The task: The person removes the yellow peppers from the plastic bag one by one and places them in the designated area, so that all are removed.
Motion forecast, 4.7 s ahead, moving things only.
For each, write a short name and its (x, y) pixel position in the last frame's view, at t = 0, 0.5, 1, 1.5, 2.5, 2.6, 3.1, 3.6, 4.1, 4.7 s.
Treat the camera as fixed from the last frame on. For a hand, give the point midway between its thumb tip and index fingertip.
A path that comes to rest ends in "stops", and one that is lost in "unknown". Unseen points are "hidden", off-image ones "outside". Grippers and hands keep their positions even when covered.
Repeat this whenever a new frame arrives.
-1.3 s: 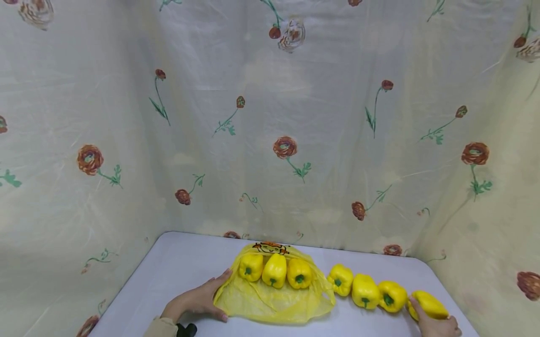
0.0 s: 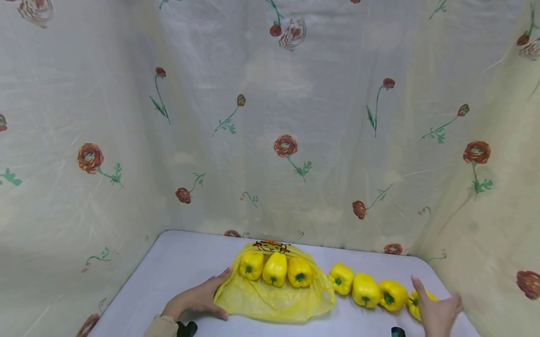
right hand: (433, 280) (414, 265) (382, 251) (350, 248) (319, 251) (319, 250) (311, 251) (306, 249) (303, 249) (301, 253)

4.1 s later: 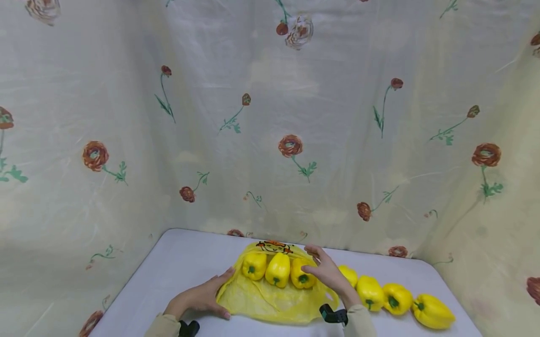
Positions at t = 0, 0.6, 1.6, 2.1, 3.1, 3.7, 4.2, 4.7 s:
right hand: (307, 250) (305, 255) (305, 262) (304, 263) (304, 265) (305, 265) (307, 265) (311, 267)

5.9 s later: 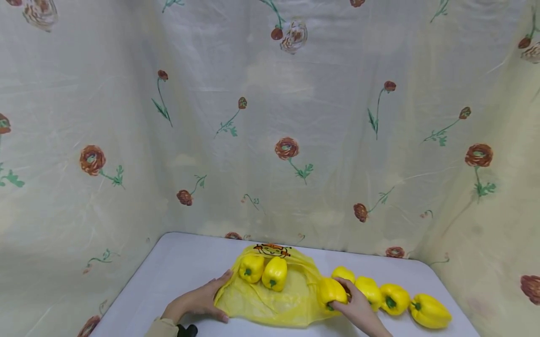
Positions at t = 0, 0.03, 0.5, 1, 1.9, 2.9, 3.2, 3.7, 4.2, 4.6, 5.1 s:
yellow bell pepper: (332, 294) (333, 295) (341, 305) (344, 313) (346, 318) stops
right hand: (332, 281) (333, 281) (341, 289) (344, 297) (345, 303) (347, 288) (349, 285) (346, 272) (334, 262) (321, 259) (306, 257)

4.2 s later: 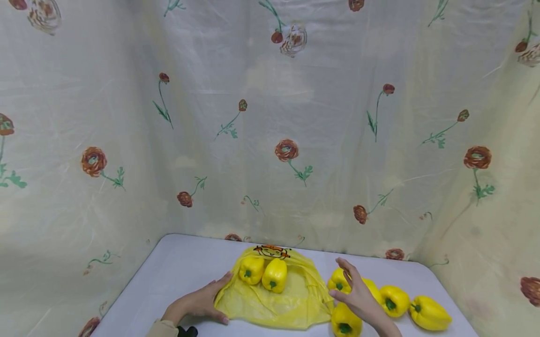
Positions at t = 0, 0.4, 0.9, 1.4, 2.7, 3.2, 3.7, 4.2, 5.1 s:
right hand: (334, 263) (320, 261) (306, 259) (298, 255) (284, 257) (281, 264) (282, 266) stops

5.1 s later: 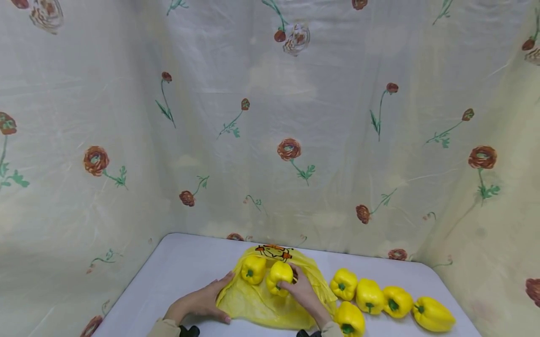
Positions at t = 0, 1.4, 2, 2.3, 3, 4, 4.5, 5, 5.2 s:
yellow bell pepper: (280, 279) (298, 298) (318, 310) (328, 317) (367, 316) (387, 324) (381, 326) stops
right hand: (287, 264) (301, 283) (319, 294) (331, 298) (366, 298) (385, 306) (380, 309) stops

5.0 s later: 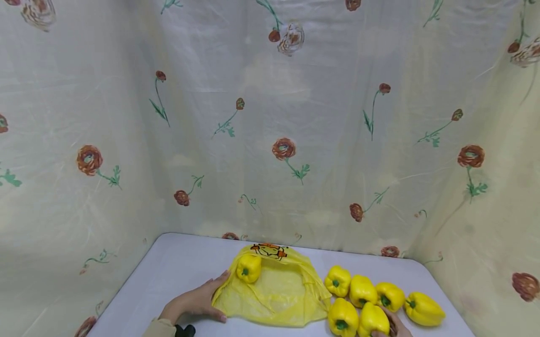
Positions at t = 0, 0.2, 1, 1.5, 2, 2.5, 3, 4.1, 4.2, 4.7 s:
right hand: (373, 307) (373, 307) (375, 294) (360, 280) (340, 269) (319, 270) (298, 266) (270, 251) (268, 250) (263, 251)

